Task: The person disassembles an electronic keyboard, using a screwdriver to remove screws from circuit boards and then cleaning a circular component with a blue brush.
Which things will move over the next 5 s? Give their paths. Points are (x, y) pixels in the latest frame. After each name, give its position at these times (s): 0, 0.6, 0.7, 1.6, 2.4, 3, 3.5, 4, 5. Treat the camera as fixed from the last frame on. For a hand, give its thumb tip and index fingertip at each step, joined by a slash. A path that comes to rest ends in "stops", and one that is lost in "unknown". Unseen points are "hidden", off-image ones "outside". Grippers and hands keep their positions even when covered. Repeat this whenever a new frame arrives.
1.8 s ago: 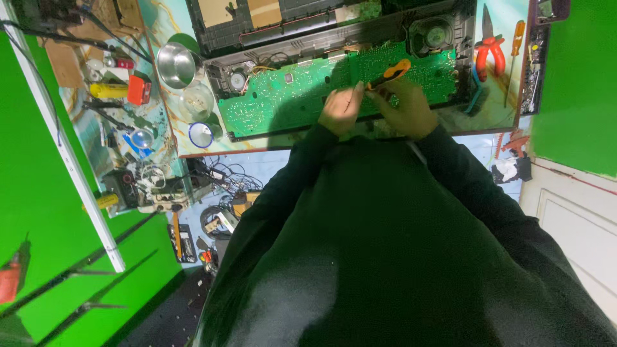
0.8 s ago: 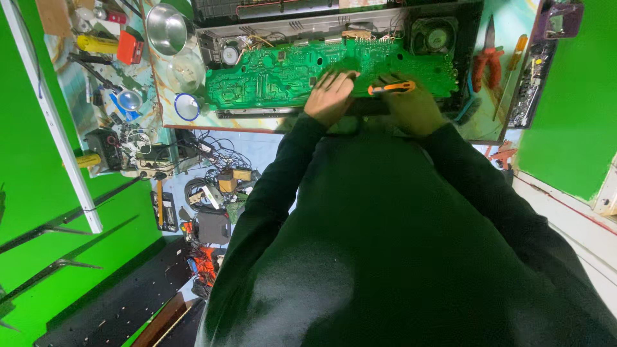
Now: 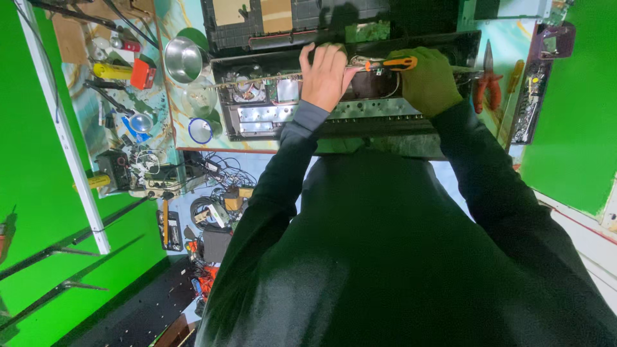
orange and black screwdriver: (371, 66) (378, 67) (380, 68) (358, 64) (357, 59) (376, 77) (426, 74) (416, 69) (446, 89)
larger green and beige circuit board: (275, 78) (267, 68) (270, 70) (274, 61) (279, 55) (267, 41) (261, 39) stops
smaller green and beige circuit board: (415, 67) (418, 54) (416, 52) (421, 24) (421, 21) (421, 27) (368, 30) stops
round gray speaker: (435, 67) (435, 67) (435, 67) (435, 67) (435, 67) (435, 67) (435, 67) (435, 76) (443, 88)
left hand: (355, 69)/(343, 57) (349, 58)/(349, 52) (354, 59)/(354, 53) (356, 29)/(352, 22) (355, 28)/(356, 1) (376, 45)/(372, 44) (422, 86)/(424, 92) (411, 83)/(413, 74) (447, 96)/(444, 80)
right hand: (397, 72)/(393, 59) (396, 71)/(393, 44) (393, 71)/(394, 41) (402, 32)/(390, 9) (394, 15)/outside (423, 49)/(427, 42) (453, 91)/(456, 81) (456, 94)/(464, 77) (456, 83)/(461, 77)

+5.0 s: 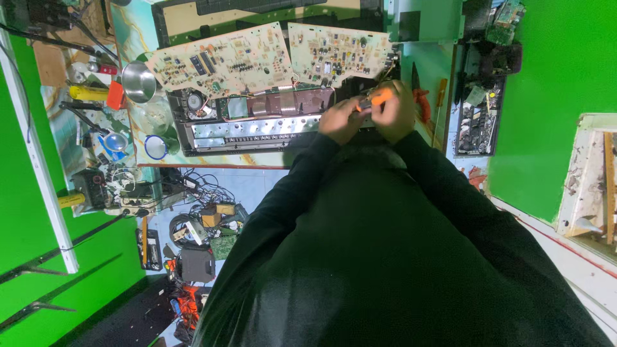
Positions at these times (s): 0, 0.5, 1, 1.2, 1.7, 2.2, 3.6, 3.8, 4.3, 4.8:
orange and black screwdriver: (366, 105) (360, 86) (351, 75) (337, 77) (344, 84) (350, 94) (297, 134) (297, 133) (308, 141) (304, 140)
left hand: (368, 112)/(364, 97) (351, 93)/(353, 84) (355, 86)/(348, 82) (343, 88)/(343, 89) (339, 98)/(342, 95) (334, 112)/(339, 97) (275, 145)/(280, 135) (274, 143)/(275, 133) (298, 154)/(293, 154) (378, 165)/(379, 162)
right hand: (377, 100)/(379, 94) (383, 95)/(385, 77) (384, 91)/(387, 84) (385, 93)/(389, 89) (383, 104)/(389, 101) (384, 110)/(390, 105) (296, 147)/(294, 138) (301, 147)/(302, 135) (317, 156)/(323, 161) (403, 161)/(406, 165)

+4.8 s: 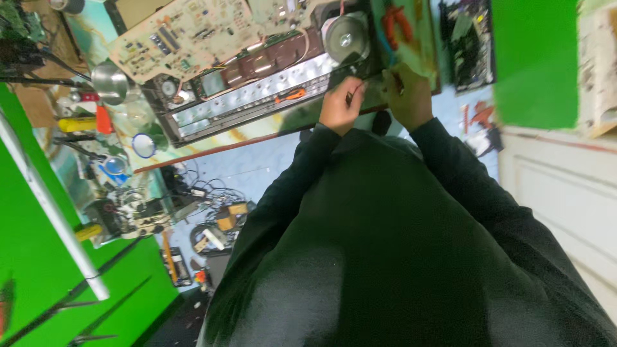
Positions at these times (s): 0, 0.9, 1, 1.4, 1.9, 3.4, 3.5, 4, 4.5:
blue cleaning brush: (386, 48) (386, 48) (386, 48) (394, 46) (420, 6) (359, 22) (359, 17) (357, 14) (343, 1)
left hand: (361, 89)/(362, 87) (394, 76)/(383, 65) (393, 81)/(388, 79) (410, 73)/(393, 70) (425, 55)/(407, 42) (315, 36)/(321, 33) (314, 35)/(322, 30) (316, 38)/(332, 27) (313, 26)/(334, 15)
right hand: (386, 74)/(391, 80) (403, 65)/(401, 49) (404, 65)/(403, 48) (408, 69)/(404, 58) (427, 50)/(424, 35) (357, 41)/(365, 24) (358, 37)/(369, 16) (357, 36)/(362, 23) (349, 23)/outside

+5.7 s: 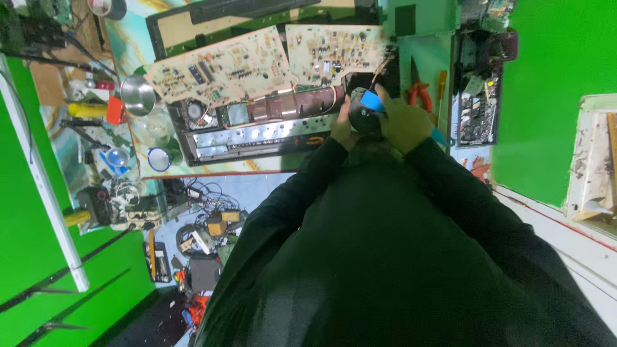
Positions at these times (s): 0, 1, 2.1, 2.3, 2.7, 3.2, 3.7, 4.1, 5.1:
round gray speaker: (365, 111) (365, 103) (364, 104) (362, 99) (361, 101) (363, 101) stops
blue cleaning brush: (376, 103) (367, 99) (369, 104) (359, 109) (366, 109) (360, 109) (375, 92) (361, 110) (365, 111)
left hand: (346, 99)/(366, 97) (346, 90)/(364, 89) (343, 90)/(363, 90) (338, 87)/(360, 87) (336, 87)/(356, 86) (340, 88)/(357, 87) (341, 88)/(354, 86) (340, 86)/(358, 86) (339, 83)/(358, 84)
right hand: (381, 118)/(383, 91) (367, 113)/(375, 83) (374, 115)/(381, 96) (362, 121)/(365, 103) (369, 120)/(375, 102) (362, 117)/(366, 99) (376, 102)/(380, 80) (366, 117)/(371, 101) (365, 121)/(368, 100)

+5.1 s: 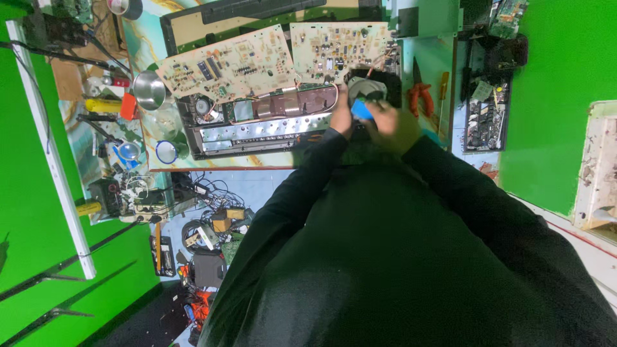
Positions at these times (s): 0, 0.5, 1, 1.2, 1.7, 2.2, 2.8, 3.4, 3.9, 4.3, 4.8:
round gray speaker: (366, 98) (370, 107) (364, 97) (371, 105) (379, 100) (391, 105) (389, 98) (389, 90) (387, 93) (393, 92) (394, 88)
blue cleaning brush: (364, 111) (381, 95) (368, 113) (381, 102) (402, 90) (411, 92) (406, 78) (418, 70) (416, 70) (408, 60) (432, 77)
left hand: (342, 84)/(361, 87) (347, 94)/(364, 91) (340, 88)/(358, 85) (349, 94)/(366, 91) (358, 100)/(373, 88) (373, 116)/(390, 98) (372, 119)/(372, 97) (376, 118)/(374, 94) (376, 121)/(372, 98) (381, 119)/(378, 95) (379, 115)/(380, 90)
right hand: (364, 120)/(368, 100) (385, 109)/(390, 92) (367, 122)/(374, 104) (376, 112)/(385, 93) (399, 101)/(401, 82) (414, 104)/(410, 87) (413, 87)/(401, 75) (427, 73)/(412, 64) (429, 72)/(416, 64) (417, 64)/(400, 54) (444, 76)/(422, 73)

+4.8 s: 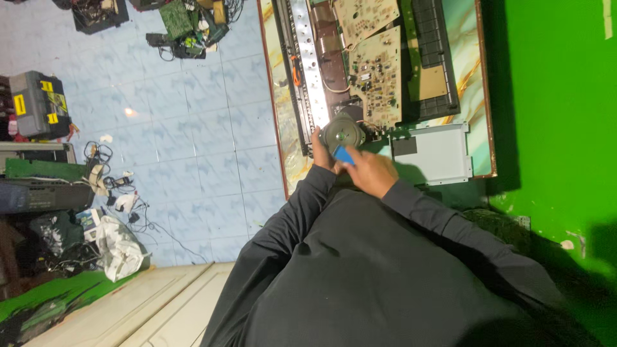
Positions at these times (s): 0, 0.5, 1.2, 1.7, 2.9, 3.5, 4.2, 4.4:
blue cleaning brush: (345, 157) (362, 143) (357, 152) (368, 141) (351, 144) (346, 137) (349, 136) (341, 147)
left hand: (317, 127)/(340, 125) (315, 131)/(338, 124) (317, 130)/(339, 126) (316, 130)/(342, 127) (322, 129)/(341, 129) (330, 133)/(351, 135) (325, 134)/(343, 131) (325, 133)/(342, 134)
right hand: (346, 166)/(348, 149) (359, 153)/(366, 139) (356, 161)/(361, 148) (364, 148)/(371, 134) (351, 154)/(358, 140) (346, 146)/(353, 133) (345, 144)/(355, 128) (340, 156)/(346, 139)

